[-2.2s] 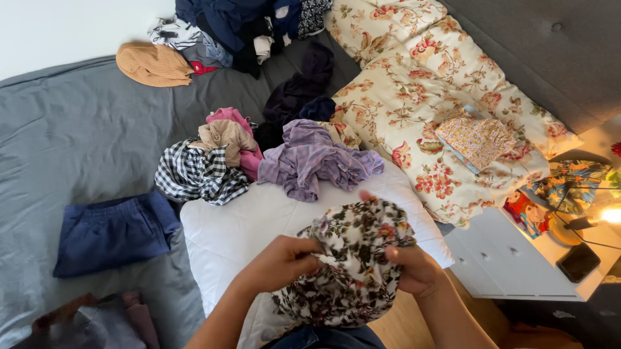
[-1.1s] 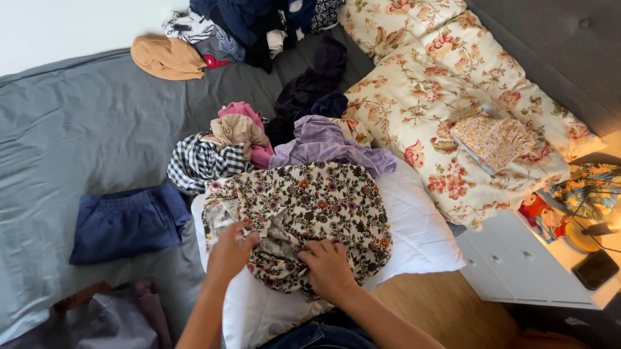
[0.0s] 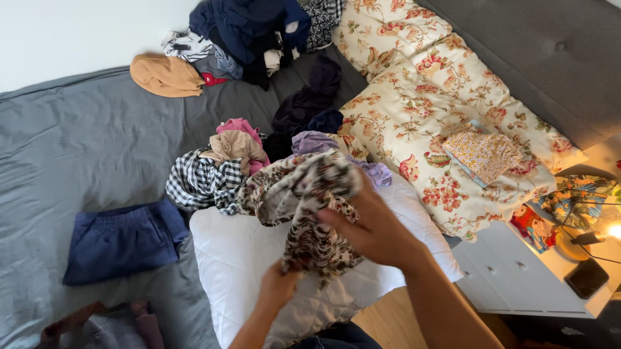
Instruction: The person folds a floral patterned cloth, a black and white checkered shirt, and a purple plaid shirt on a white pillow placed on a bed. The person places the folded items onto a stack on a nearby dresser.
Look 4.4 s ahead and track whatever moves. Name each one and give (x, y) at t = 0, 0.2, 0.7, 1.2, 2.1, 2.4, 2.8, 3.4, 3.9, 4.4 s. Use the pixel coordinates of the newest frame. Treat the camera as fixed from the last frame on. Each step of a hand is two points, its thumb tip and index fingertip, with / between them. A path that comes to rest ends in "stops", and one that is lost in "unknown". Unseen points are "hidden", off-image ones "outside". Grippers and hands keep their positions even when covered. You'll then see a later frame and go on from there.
white top with dark floral print: (310, 208) (326, 187) (317, 233) (313, 257) (327, 271) (347, 278) (397, 333) outside outside (376, 299)
left hand: (299, 267)/(291, 251) (228, 227)/(221, 213) (247, 200)/(217, 181) (251, 250)/(241, 246) (257, 284)/(241, 260) (270, 299)/(263, 276) outside outside outside (243, 330)/(239, 287)
right hand: (322, 214)/(317, 181) (422, 176)/(422, 168) (396, 202)/(387, 202) (368, 273)/(362, 253) (410, 280)/(424, 255) (440, 290)/(457, 276) (498, 338)/(525, 321) outside outside (511, 228)/(511, 220)

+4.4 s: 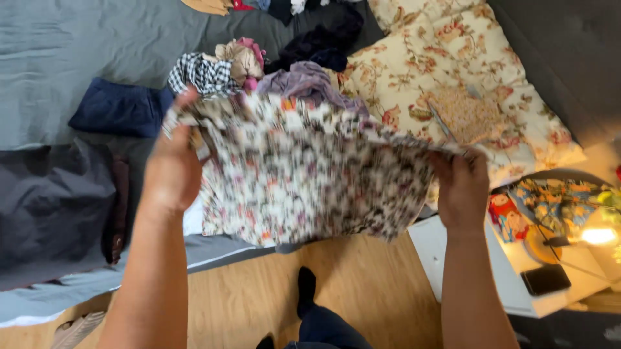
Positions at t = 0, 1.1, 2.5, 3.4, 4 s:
white top with dark floral print: (310, 170) (284, 167) (276, 148) (283, 157) (280, 168)
purple plaid shirt: (306, 85) (306, 85) (298, 101) (301, 50) (301, 50)
left hand: (184, 121)/(193, 94) (246, 176)/(235, 156) (272, 93)/(271, 93) (285, 133)/(285, 121) (223, 131)/(212, 123)
right hand: (458, 155)/(460, 148) (353, 177)/(354, 165) (321, 120)/(321, 113) (365, 145)/(372, 147) (373, 152)/(381, 155)

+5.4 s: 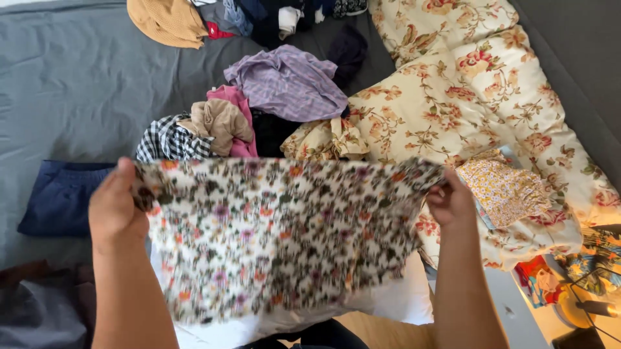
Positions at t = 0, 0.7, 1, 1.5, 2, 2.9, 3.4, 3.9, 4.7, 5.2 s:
white top with dark floral print: (281, 233) (293, 220) (294, 230) (292, 233) (296, 230) (289, 253) (294, 237) (293, 231) (290, 230) (280, 234)
left hand: (125, 164)/(142, 168) (159, 280)/(168, 279) (176, 305)/(184, 306) (228, 262)/(221, 241) (248, 307)/(244, 294) (209, 348)/(215, 343) (182, 293)/(189, 284) (175, 267)/(178, 268) (275, 260)/(272, 246) (262, 248)/(255, 227)
right hand: (449, 170)/(443, 171) (423, 245)/(424, 236) (424, 249)/(423, 240) (349, 254)/(344, 236) (351, 268)/(346, 261) (417, 293)/(405, 277) (428, 255)/(427, 251) (424, 240)/(422, 240) (400, 226)/(404, 227) (378, 193)/(389, 185)

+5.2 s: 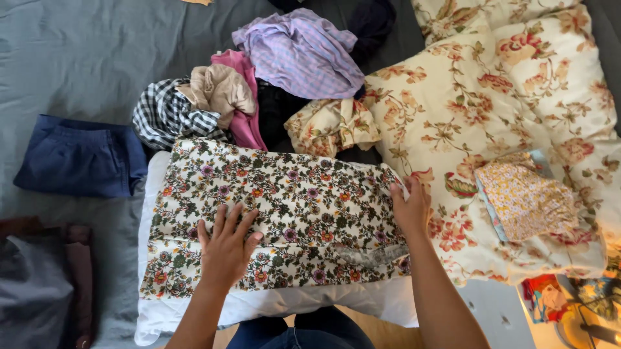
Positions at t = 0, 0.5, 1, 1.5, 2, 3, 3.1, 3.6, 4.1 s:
white top with dark floral print: (281, 219) (286, 212) (285, 208) (289, 203) (293, 210) (286, 230) (285, 232) (291, 234) (292, 235)
left hand: (259, 236)/(254, 212) (258, 176)/(255, 159) (252, 145)/(245, 127) (228, 138)/(220, 139) (221, 153)/(211, 147) (173, 217)/(173, 211) (168, 217)/(168, 212) (171, 240)/(174, 233) (198, 232)/(165, 220)
right hand: (394, 186)/(408, 178) (397, 165)/(409, 169) (394, 164)/(400, 165) (408, 161)/(406, 164) (399, 160)/(398, 156) (406, 207)/(404, 201) (409, 208)/(407, 203) (416, 218)/(413, 210) (333, 234)/(323, 214)

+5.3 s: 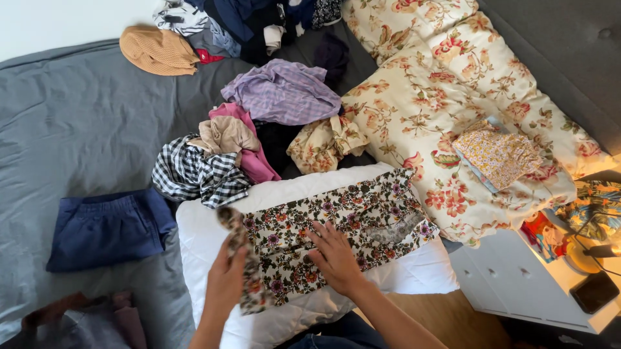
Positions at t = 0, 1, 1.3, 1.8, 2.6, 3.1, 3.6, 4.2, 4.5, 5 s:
white top with dark floral print: (325, 236) (343, 231) (343, 230) (342, 226) (339, 226) (309, 247) (315, 243) (314, 246) (318, 244) (320, 218)
left hand: (243, 250)/(238, 234) (280, 249)/(265, 235) (279, 229)/(266, 206) (290, 237)/(274, 216) (283, 237)/(279, 235) (268, 240)/(254, 216) (303, 266)/(291, 242) (283, 248)/(266, 252) (316, 259)/(317, 242) (328, 264)/(337, 250)
right hand: (307, 257)/(307, 232) (333, 234)/(340, 217) (327, 232)/(340, 207) (300, 251)/(307, 218) (296, 235)/(309, 209) (307, 211)/(276, 218) (331, 226)/(332, 206) (342, 227)/(355, 216) (343, 221)/(336, 231) (363, 212)/(331, 221)

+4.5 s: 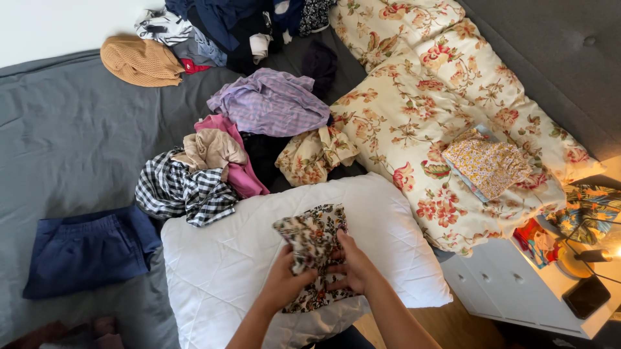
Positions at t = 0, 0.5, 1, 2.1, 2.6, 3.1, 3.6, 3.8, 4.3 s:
white top with dark floral print: (314, 256) (316, 230) (317, 246) (313, 253) (307, 245) (307, 244) (312, 246) (312, 247) (312, 257)
left hand: (314, 272)/(313, 254) (327, 279)/(335, 264) (319, 292)/(313, 268) (280, 273)/(276, 274) (280, 250)/(259, 249) (278, 264)/(278, 263) (281, 273)/(260, 269) (290, 264)/(264, 263) (286, 266)/(282, 265)
right hand: (340, 231)/(332, 240) (359, 221)/(327, 231) (357, 260)/(361, 251) (293, 222)/(295, 207) (266, 221)/(268, 214) (264, 224)/(264, 217) (302, 185)/(303, 169) (362, 208)/(368, 217) (334, 240)/(354, 238)

